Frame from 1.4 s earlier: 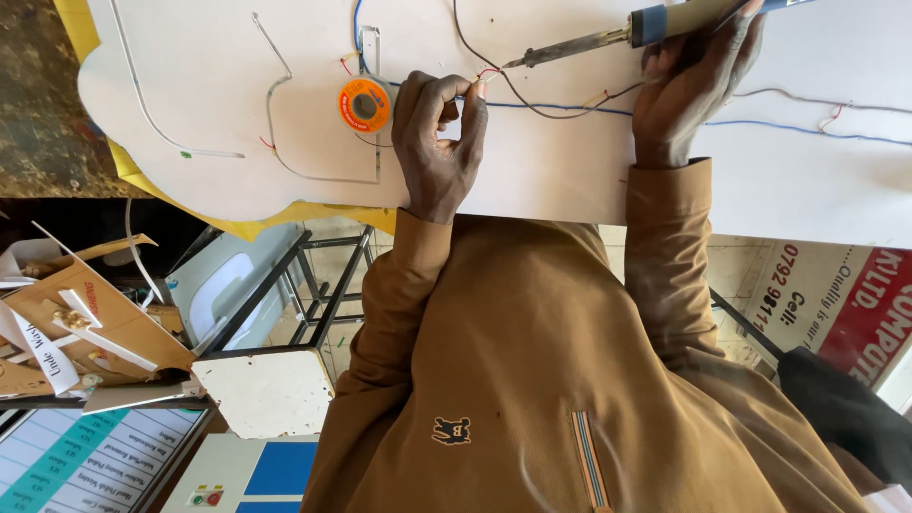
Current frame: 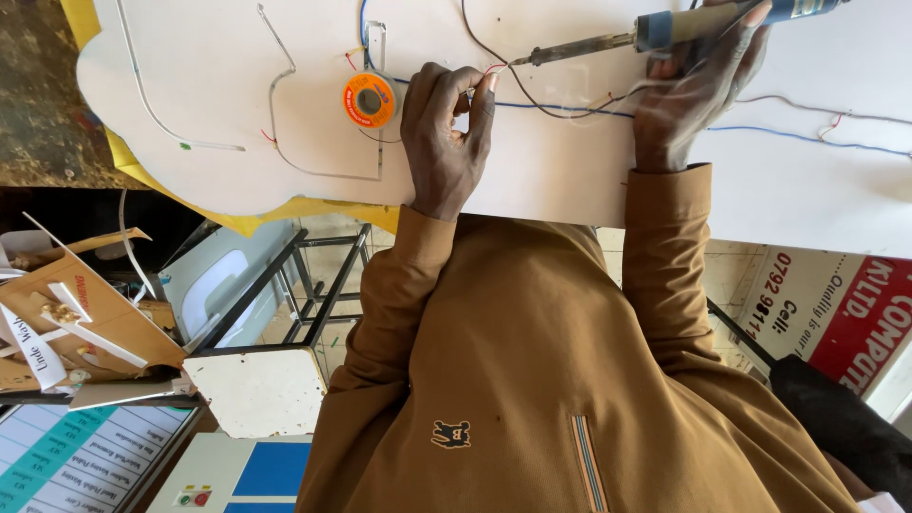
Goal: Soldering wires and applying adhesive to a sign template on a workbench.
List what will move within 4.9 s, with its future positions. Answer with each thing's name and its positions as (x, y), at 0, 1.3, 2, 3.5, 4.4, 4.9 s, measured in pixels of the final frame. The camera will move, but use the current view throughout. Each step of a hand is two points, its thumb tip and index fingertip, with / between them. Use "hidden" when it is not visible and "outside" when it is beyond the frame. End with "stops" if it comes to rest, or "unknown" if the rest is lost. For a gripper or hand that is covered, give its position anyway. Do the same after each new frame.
blue-handled soldering iron: (656, 30) (655, 34) (653, 40) outside outside outside
orange solder spool: (369, 100) (369, 100) (369, 100) (369, 100) (373, 102) (580, 60)
left hand: (489, 77)/(487, 83) (492, 80)/(490, 91) (496, 80)/(493, 91) (475, 97)/(489, 73) (403, 112)/(383, 102) (625, 93)/(599, 53)
right hand: (733, 37)/(772, 8) (752, 28)/(736, 13) (755, 42)/(773, 15) (855, 115)/outside (788, 135)/(826, 97) (725, 169)/(733, 154)

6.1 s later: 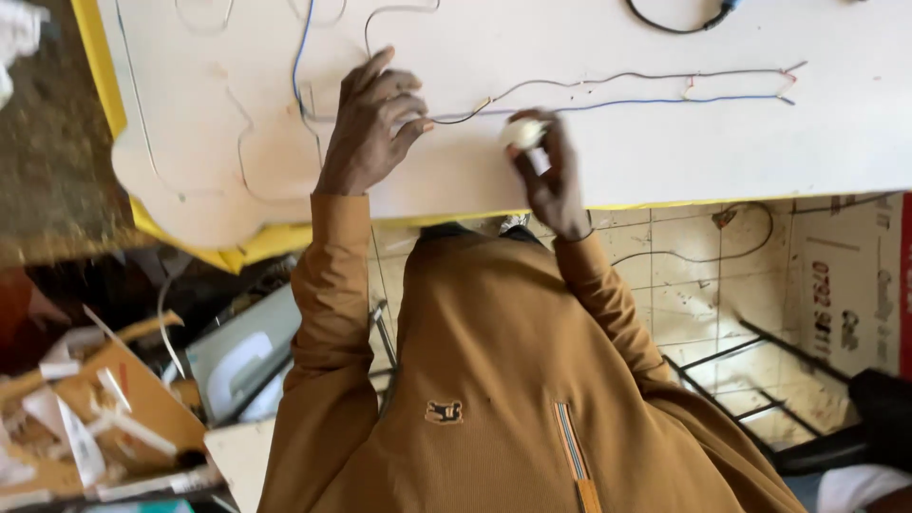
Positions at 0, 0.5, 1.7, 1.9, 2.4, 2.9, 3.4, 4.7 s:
small translucent glue bottle: (523, 134) (526, 130) (528, 131) (527, 129) (514, 124) (482, 131) (471, 125) (477, 129)
long dark brown wire: (432, 121) (426, 78) (445, 81) stops
left hand: (434, 124)/(423, 116) (408, 76)/(400, 78) (406, 81)/(435, 76) stops
right hand: (511, 144)/(519, 123) (512, 125)/(536, 111) (510, 127)/(535, 110) (509, 126)/(535, 108) (502, 126)/(529, 103) (476, 132)/(483, 125) (465, 124)/(471, 117) (469, 129)/(480, 125)

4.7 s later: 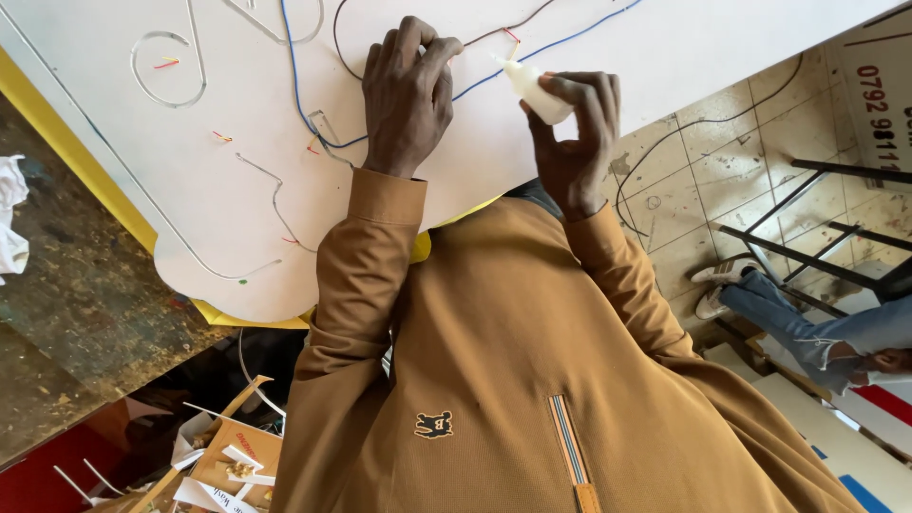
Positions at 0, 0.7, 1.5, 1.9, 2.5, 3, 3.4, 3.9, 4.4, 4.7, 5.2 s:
small translucent glue bottle: (537, 91) (543, 45) (491, 28) (491, 31) (524, 20) (625, 38) (670, 19) stops
left hand: (431, 66)/(455, 51) (431, 71)/(452, 57) (435, 65)/(449, 52) (437, 66)/(449, 54) (443, 64)/(461, 52) (444, 60)/(465, 47) (440, 64)/(465, 51) (450, 52)/(462, 50) (448, 57)/(462, 47) stops
right hand: (525, 94)/(541, 85) (525, 52)/(547, 26) (484, 39)/(493, 4) (485, 39)/(491, 11) (510, 33)/(531, 13) (613, 46)/(649, 17) (642, 40)/(705, 7) (515, 52)/(499, 29) (510, 47)/(483, 26) (514, 56)/(488, 36) (511, 65)/(481, 38)

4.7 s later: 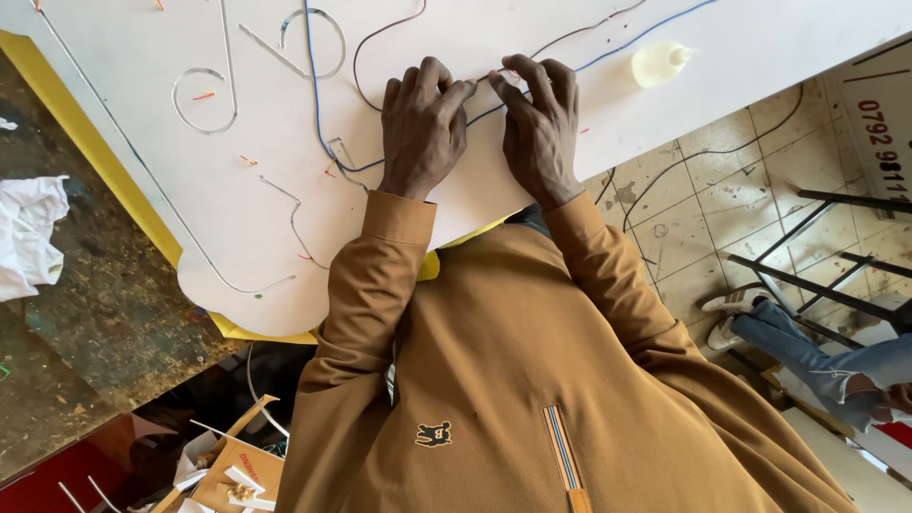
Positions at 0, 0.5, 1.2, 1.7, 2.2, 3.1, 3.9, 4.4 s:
long dark brown wire: (477, 80) (475, 82) (443, 101) (435, 100) (421, 104) (382, 107) (385, 112) (387, 115)
left hand: (456, 94)/(470, 84) (451, 94)/(467, 84) (405, 115)/(395, 115) (375, 131)/(385, 127) (356, 145)/(378, 128) (356, 121)/(360, 104) (366, 115)/(354, 132) (368, 120)/(352, 138)
right hand: (518, 93)/(494, 75) (515, 101)/(488, 77) (507, 97)/(486, 80) (506, 97)/(486, 84) (499, 96)/(482, 84) (406, 185)/(385, 184) (439, 136)/(423, 105) (440, 139)/(426, 112)

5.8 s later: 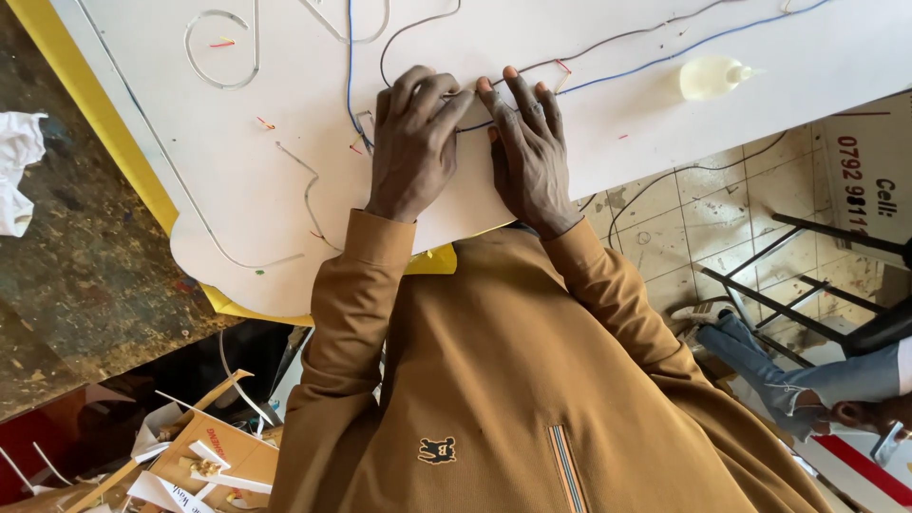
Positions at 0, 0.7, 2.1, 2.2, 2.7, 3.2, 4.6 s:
small translucent glue bottle: (711, 77) (711, 77) (535, 142) (534, 142) (580, 131) (533, 98) (491, 85)
long dark brown wire: (476, 88) (479, 93) (473, 93) (472, 93) (473, 93) (472, 93) (428, 103)
left hand: (444, 111)/(467, 88) (435, 122)/(470, 100) (435, 119)/(467, 95) (435, 118)/(469, 95) (436, 120)/(468, 96) (440, 115)/(464, 102) (399, 95)/(375, 111)
right hand: (507, 124)/(484, 86) (663, 104)/(770, 101) (528, 142)/(543, 132) (527, 142)/(541, 133) (566, 139)/(592, 132) (514, 109)/(528, 78) (480, 93)/(490, 56)

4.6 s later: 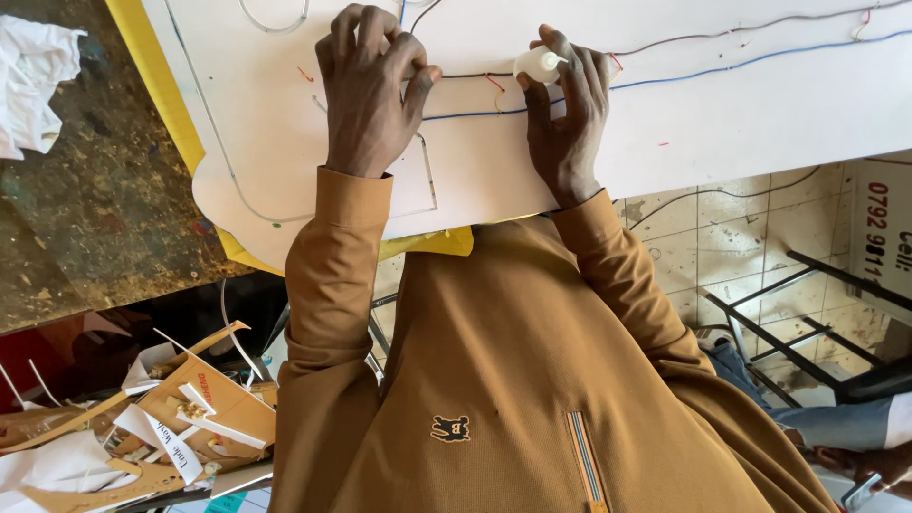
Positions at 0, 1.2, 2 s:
left hand: (442, 63)/(414, 76) (428, 79)/(417, 72) (427, 78)/(404, 65)

